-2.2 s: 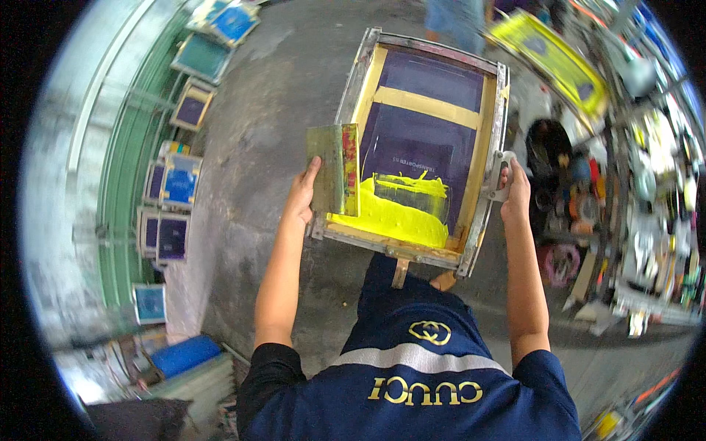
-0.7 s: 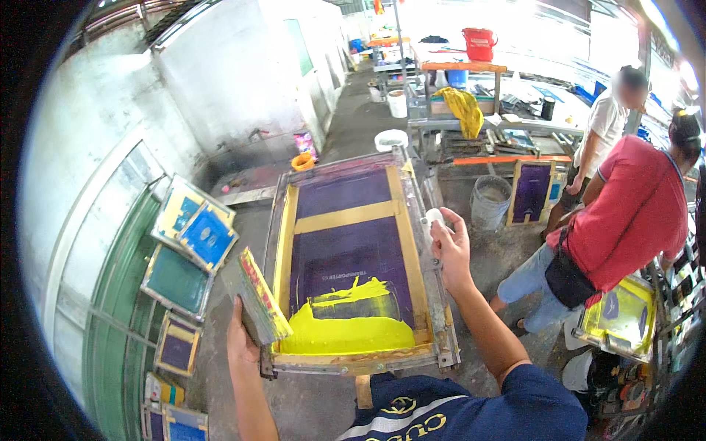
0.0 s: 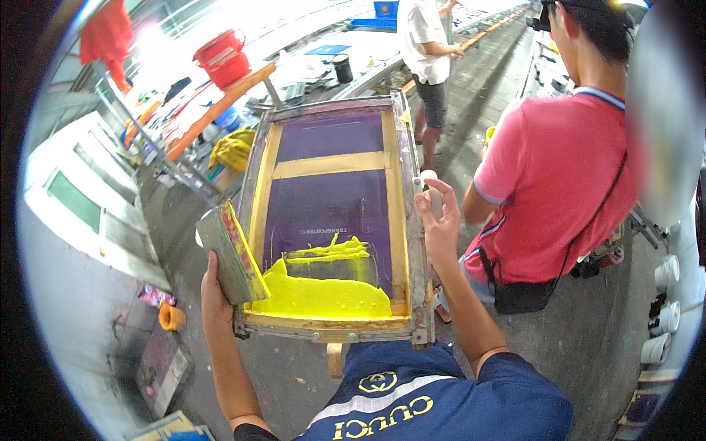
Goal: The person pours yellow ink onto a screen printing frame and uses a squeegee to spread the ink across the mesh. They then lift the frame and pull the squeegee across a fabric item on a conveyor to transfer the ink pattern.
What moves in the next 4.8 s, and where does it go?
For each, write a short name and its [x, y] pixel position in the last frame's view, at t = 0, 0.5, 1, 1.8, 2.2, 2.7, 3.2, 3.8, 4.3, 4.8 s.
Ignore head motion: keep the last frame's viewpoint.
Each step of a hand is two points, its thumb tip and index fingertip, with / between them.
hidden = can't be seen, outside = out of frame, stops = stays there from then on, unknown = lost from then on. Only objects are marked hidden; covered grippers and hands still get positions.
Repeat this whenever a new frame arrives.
screen printing frame with purple mesh: [331, 212] [351, 214] [373, 202] [366, 204] [360, 198] [339, 205] [383, 107] [328, 1] outside outside
ink-stained flat squeegee: [233, 254] [239, 240] [246, 218] [246, 240] [262, 242] [254, 265] [292, 127] [277, 8] outside outside
left hand: [211, 254]/[229, 251] [217, 241]/[235, 234] [227, 224]/[249, 214] [227, 246]/[247, 234] [242, 248]/[260, 237] [233, 275]/[250, 259] [272, 126]/[290, 126] [265, 9]/[274, 12] outside outside
right hand: [418, 198]/[424, 185] [445, 235]/[455, 223] [457, 240]/[481, 223] [455, 263]/[476, 240] [452, 244]/[467, 225] [431, 208]/[435, 194] [468, 103]/[475, 94] outside outside outside

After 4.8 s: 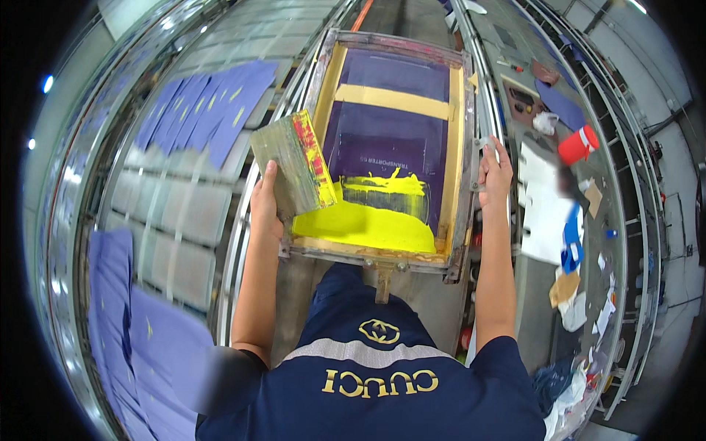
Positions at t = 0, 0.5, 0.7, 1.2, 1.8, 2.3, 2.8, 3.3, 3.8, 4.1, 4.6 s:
screen printing frame with purple mesh: [382, 147] [425, 72] [423, 66] [454, 37] [511, 51] [513, 62] stops
ink-stained flat squeegee: [295, 164] [369, 54] [377, 52] [421, 20] [501, 38] [501, 52] [503, 47] [508, 56] [499, 62] [493, 59] [502, 62]
left hand: [272, 159]/[286, 164] [359, 45]/[362, 54] [368, 44]/[370, 51] [416, 14]/[417, 20] [501, 31]/[499, 39] [503, 47]/[500, 54] [500, 45]/[502, 46] [500, 52]/[504, 53] [492, 55]/[498, 60] [488, 55]/[496, 58] [495, 58]/[502, 60]
right hand: [487, 146]/[490, 137] [485, 71]/[488, 71] [473, 55]/[474, 55] [488, 42]/[493, 46] [535, 73]/[537, 77] [529, 84]/[529, 87] [528, 81]/[529, 85] [526, 83]/[528, 89] [503, 76]/[505, 80] [497, 77]/[499, 79] [496, 77]/[499, 80]

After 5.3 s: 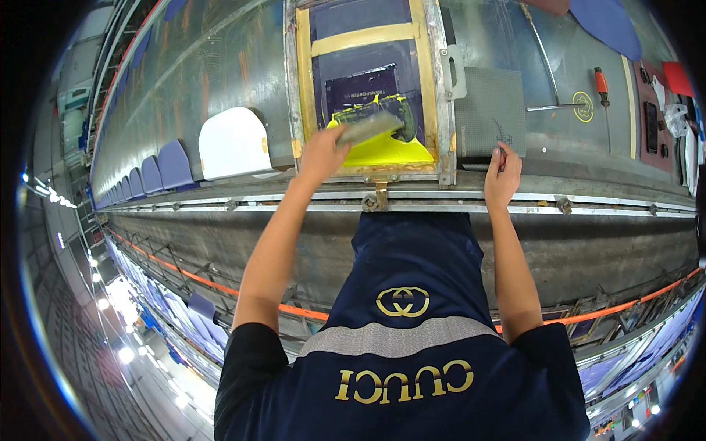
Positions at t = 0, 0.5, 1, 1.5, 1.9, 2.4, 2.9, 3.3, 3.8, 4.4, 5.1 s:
ink-stained flat squeegee: [370, 128] [367, 110] [374, 127] [373, 120] [382, 120] [344, 125] [361, 114] [365, 164] [358, 145] [354, 136] [355, 69]
left hand: [349, 150]/[351, 129] [350, 116]/[354, 108] [356, 148]/[368, 125] [357, 143]/[368, 122] [366, 143]/[375, 119] [325, 139]/[324, 123] [350, 118]/[352, 112] [352, 184]/[362, 158] [347, 170]/[355, 143] [333, 154]/[336, 134] [343, 87]/[345, 72]
right hand: [497, 152]/[500, 144] [498, 151]/[500, 144] [496, 152]/[499, 144] [495, 153]/[499, 145] [494, 151]/[497, 142] [495, 152]/[498, 144] [498, 150]/[501, 143] [495, 152]/[498, 145] [496, 154]/[499, 146] [456, 80]/[467, 65] [450, 46]/[448, 45]

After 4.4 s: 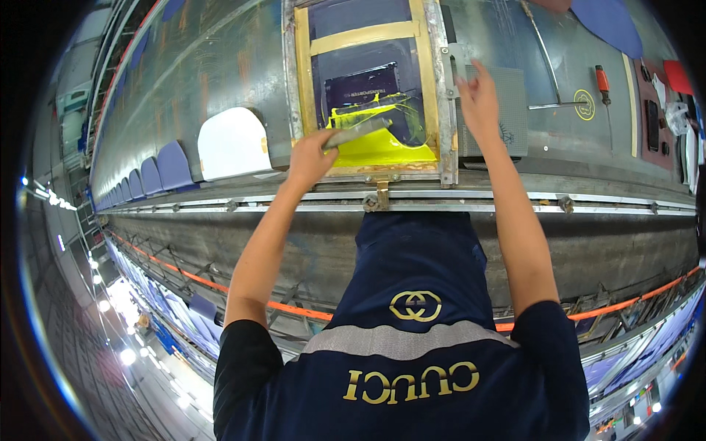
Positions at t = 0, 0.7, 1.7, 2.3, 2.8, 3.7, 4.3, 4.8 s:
ink-stained flat squeegee: [357, 133] [359, 66] [365, 80] [372, 102] [368, 132] [367, 83] [368, 107] [364, 160]
left hand: [335, 152]/[339, 132] [346, 84]/[348, 69] [346, 98]/[360, 82] [350, 119]/[367, 102] [347, 146]/[365, 127] [345, 114]/[362, 94] [345, 121]/[362, 103] [350, 176]/[364, 154]
right hand: [461, 79]/[472, 64] [455, 44]/[453, 43] [455, 45]/[457, 43] [457, 45]/[460, 43] [458, 46]/[462, 48] [454, 38]/[460, 43] [454, 40]/[462, 45] [452, 39]/[455, 46]

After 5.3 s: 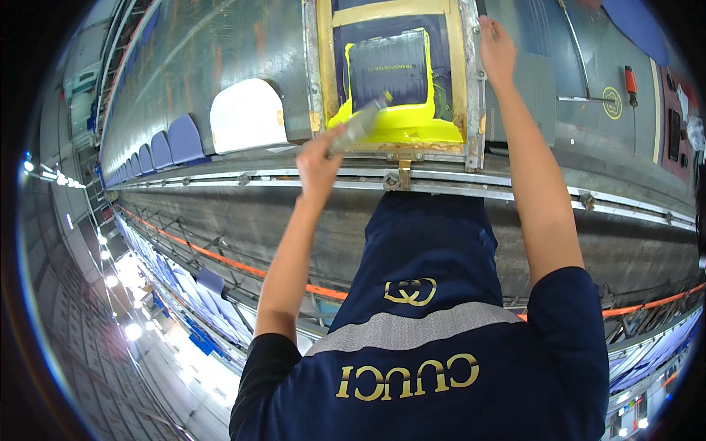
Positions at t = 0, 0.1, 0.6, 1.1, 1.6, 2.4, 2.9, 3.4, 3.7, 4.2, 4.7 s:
ink-stained flat squeegee: [360, 123] [338, 95] [353, 97] [385, 90] [405, 114] [372, 103] [395, 103] [408, 107] [380, 121] [385, 89] [391, 91]
left hand: [338, 150]/[343, 131] [332, 124]/[327, 112] [352, 108]/[346, 106] [379, 109]/[374, 99] [380, 130]/[399, 111] [346, 119]/[365, 100] [369, 124]/[386, 103] [386, 128]/[403, 108] [362, 134]/[369, 114] [373, 93]/[380, 77] [369, 101]/[389, 83]

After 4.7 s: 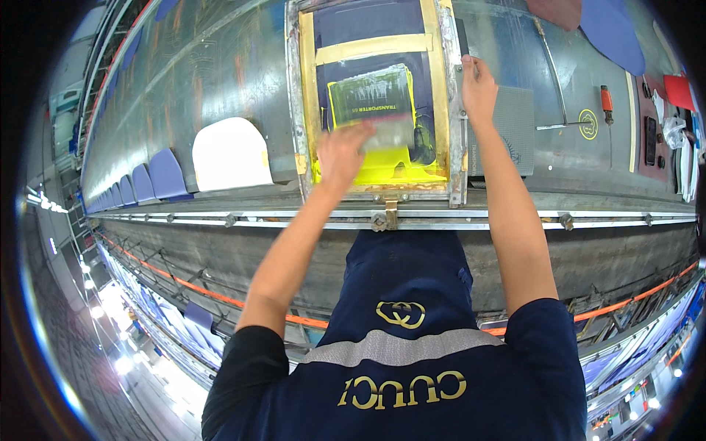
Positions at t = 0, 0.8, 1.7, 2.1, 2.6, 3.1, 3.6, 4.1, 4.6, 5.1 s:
screen printing frame with purple mesh: [375, 90] [375, 90] [374, 91] [374, 92] [372, 90] [242, 109] [243, 108] [247, 91] [215, 112] [214, 113]
ink-stained flat squeegee: [375, 133] [375, 141] [371, 96] [378, 163] [385, 163] [272, 181] [245, 190] [243, 203] [237, 185] [245, 179]
left hand: [354, 144]/[373, 126] [354, 145]/[372, 129] [351, 115]/[364, 97] [366, 174]/[378, 157] [376, 186]/[384, 161] [264, 205]/[265, 181] [233, 212]/[236, 186] [236, 214]/[237, 187] [226, 207]/[225, 183] [241, 193]/[241, 174]
right hand: [467, 56]/[469, 58] [467, 56]/[468, 61] [467, 54]/[468, 58] [467, 55]/[468, 58] [476, 47]/[473, 47] [311, 54]/[321, 50] [253, 85]/[268, 71] [259, 88]/[277, 69] [236, 91]/[246, 78] [266, 52]/[271, 45]

